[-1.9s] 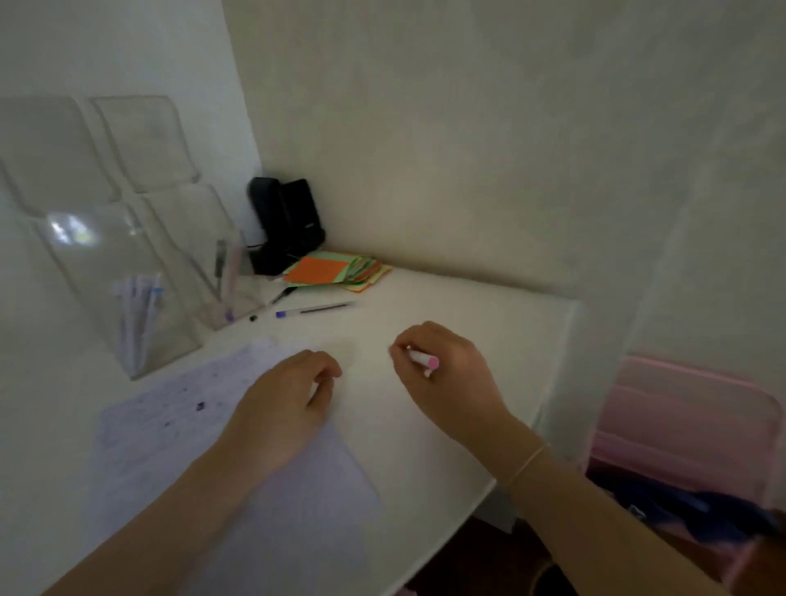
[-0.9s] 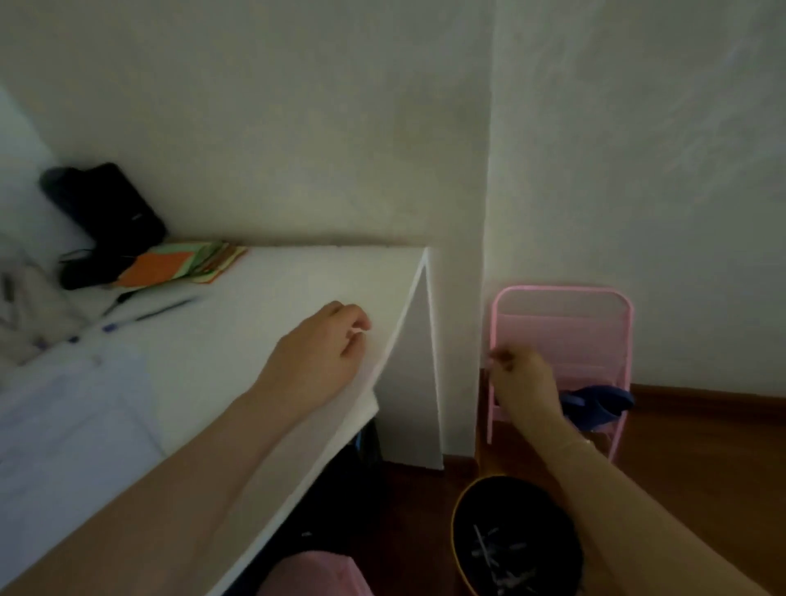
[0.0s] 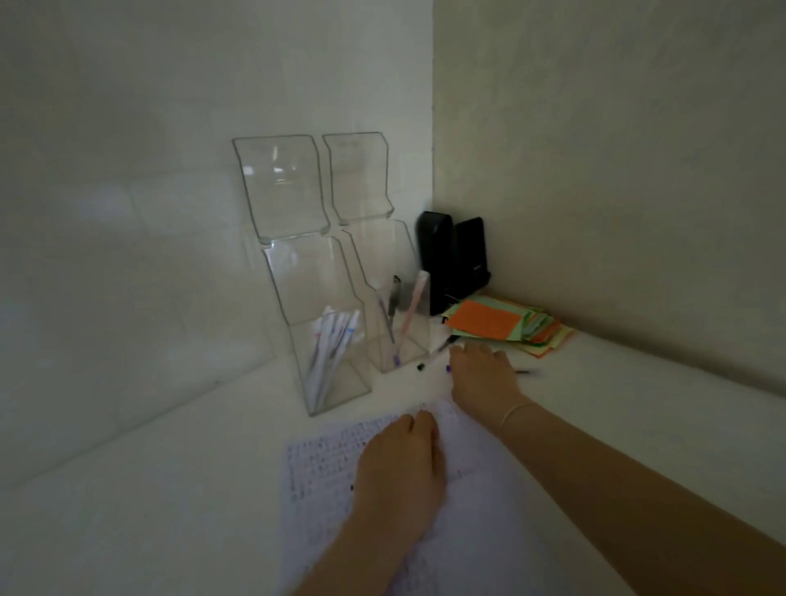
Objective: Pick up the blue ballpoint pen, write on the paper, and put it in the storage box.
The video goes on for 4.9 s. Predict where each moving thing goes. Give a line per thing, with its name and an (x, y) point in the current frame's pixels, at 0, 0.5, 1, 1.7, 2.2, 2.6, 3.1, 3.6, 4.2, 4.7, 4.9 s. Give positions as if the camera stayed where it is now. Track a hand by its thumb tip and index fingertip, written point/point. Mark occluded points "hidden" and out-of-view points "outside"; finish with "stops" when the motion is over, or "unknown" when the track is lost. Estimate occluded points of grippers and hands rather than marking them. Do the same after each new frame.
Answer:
blue ballpoint pen: (494, 370) (470, 361) (488, 395) (491, 406) (526, 405) (523, 421) (502, 424) (493, 427) (493, 427) (503, 421) (531, 425)
clear pen cap: (532, 372) (494, 408) (456, 425) (457, 434) (431, 433) (410, 432) stops
left hand: (433, 428)/(433, 427) (428, 430)/(433, 428) (464, 428)/(471, 453) (469, 437)/(476, 469) (412, 424)/(428, 400) (439, 456)/(414, 384) (437, 499)/(394, 402) (429, 483)/(394, 403) (429, 484)/(393, 403) (427, 479)/(393, 403) (412, 440)/(394, 396)
right hand: (462, 373)/(458, 352) (450, 334)/(442, 323) (456, 349)/(469, 383) (446, 397)/(422, 405) (466, 402)/(468, 406) (458, 411)/(469, 435) (458, 434)/(467, 458) (458, 441)/(469, 459) (451, 444)/(466, 465) (454, 432)/(477, 457) (463, 402)/(466, 419)

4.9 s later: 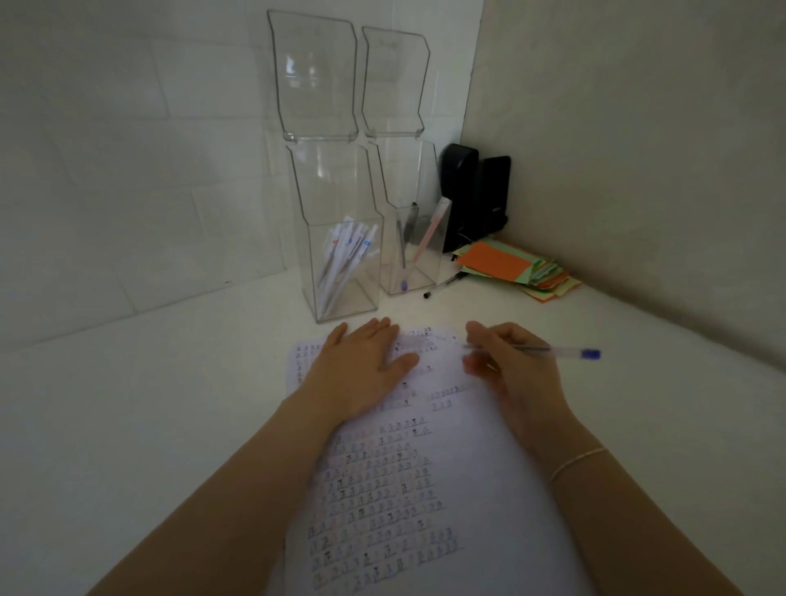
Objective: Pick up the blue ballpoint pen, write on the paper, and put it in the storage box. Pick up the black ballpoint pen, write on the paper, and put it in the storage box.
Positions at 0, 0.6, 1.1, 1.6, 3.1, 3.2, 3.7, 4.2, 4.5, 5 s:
blue ballpoint pen: (532, 349) (506, 350) (493, 350) (476, 335) hidden hidden hidden hidden hidden hidden
clear pen cap: (415, 340) (404, 343) (408, 344) (434, 336) hidden hidden hidden hidden hidden hidden
black ballpoint pen: (446, 284) (446, 284) (446, 284) (446, 284) (434, 274) (447, 252) (465, 273) (483, 319) (498, 334) (495, 324)
pen cap with black clip: hidden hidden hidden hidden hidden hidden (410, 306) (413, 353) (430, 361) (446, 343)
left hand: (414, 353)/(401, 315) (420, 342)/(422, 335) (423, 344)/(425, 332) (428, 325)/(430, 351) (416, 192)/(412, 200) (430, 161)/(427, 170) (427, 299)/(442, 308) (441, 343)/(461, 349) (456, 355)/(469, 370) (455, 339)/(444, 371)
right hand: (470, 322)/(471, 337) (488, 322)/(491, 342) (470, 322)/(468, 341) (477, 310)/(442, 330) (444, 302)/(428, 289) (436, 250)/(433, 248) (490, 240)/(488, 247) (441, 300)/(429, 330) (461, 310)/(436, 337) (463, 295)/(436, 327)

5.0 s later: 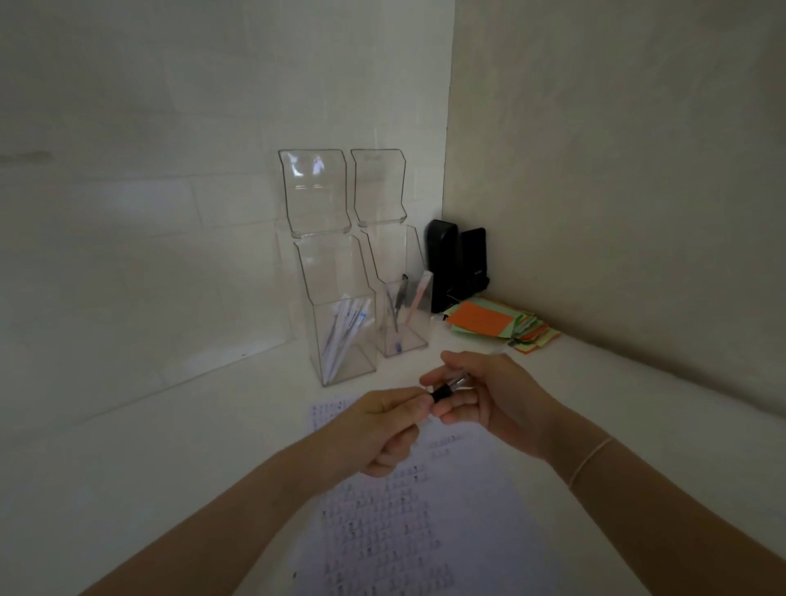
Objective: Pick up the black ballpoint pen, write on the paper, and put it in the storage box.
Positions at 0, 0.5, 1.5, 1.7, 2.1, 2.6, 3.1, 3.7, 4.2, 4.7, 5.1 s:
black ballpoint pen: (464, 380) (473, 362) (477, 373) (517, 347) (515, 391) (497, 399) (493, 398) (496, 397) (493, 399) (502, 402) (494, 406)
pen cap with black clip: (426, 398) hidden hidden hidden (415, 409) (415, 418) (414, 419) (415, 420) (415, 421) (408, 420) (410, 412)
left hand: (432, 394)/(425, 422) (433, 393)/(455, 411) (434, 393)/(437, 425) (383, 378)/(399, 394) (416, 410)/(427, 388) (432, 454)/(414, 395) (432, 453)/(411, 397) (430, 454)/(411, 397) (430, 451)/(411, 398) (407, 427)/(413, 412) (409, 418)/(415, 403)
right hand: (439, 356)/(418, 384) (409, 371)/(431, 394) (438, 358)/(431, 388) (484, 326)/(470, 358) (460, 386)/(470, 398) (454, 407)/(467, 430) (456, 413)/(465, 433) (460, 415)/(469, 430) (459, 414)/(466, 432) (460, 375)/(456, 389) (455, 385)/(462, 403)

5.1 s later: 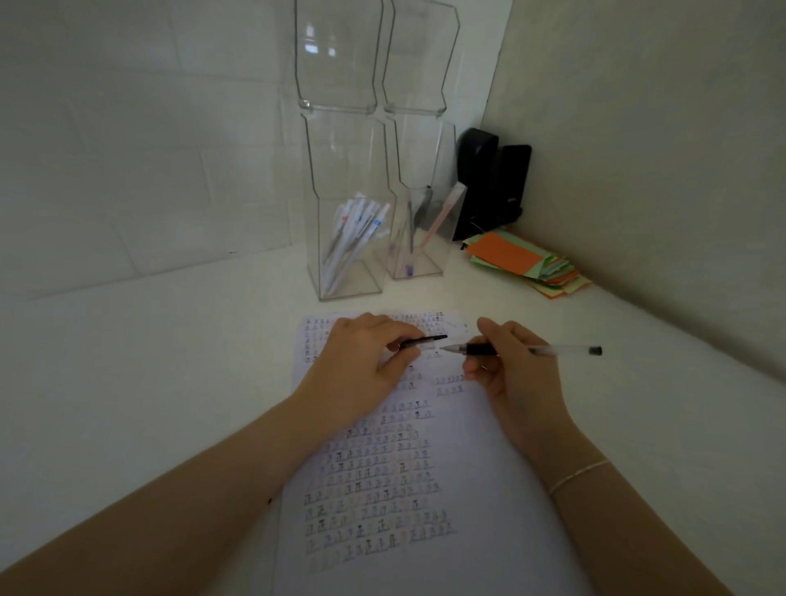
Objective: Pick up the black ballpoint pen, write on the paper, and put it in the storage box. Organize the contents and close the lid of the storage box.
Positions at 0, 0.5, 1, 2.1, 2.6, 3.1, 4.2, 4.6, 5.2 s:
black ballpoint pen: (523, 350) (494, 343) (468, 337) hidden hidden hidden hidden hidden hidden
pen cap with black clip: (420, 343) (422, 344) (398, 340) hidden hidden hidden hidden hidden hidden
clear storage box lid: (420, 57) (420, 57) (420, 57) (420, 57) (421, 61) (452, 121) (442, 109) stops
clear storage box lid: (339, 50) (339, 50) (339, 50) (339, 50) (339, 50) (339, 50) (343, 52) (366, 108) (357, 162)
left hand: (419, 349)/(427, 334) (427, 349)/(431, 343) (430, 312)/(416, 344) (433, 169)/(431, 180) outside (426, 155)/(439, 146) outside (345, 138)/(358, 5) (334, 193)/(358, 97)
right hand: (478, 320)/(484, 341) (492, 309)/(458, 331) (448, 321)/(440, 334) (490, 69)/(480, 69) outside/(444, 22) (475, 109)/(471, 101) outside (378, 129)/(391, 80) (368, 182)/(372, 99)

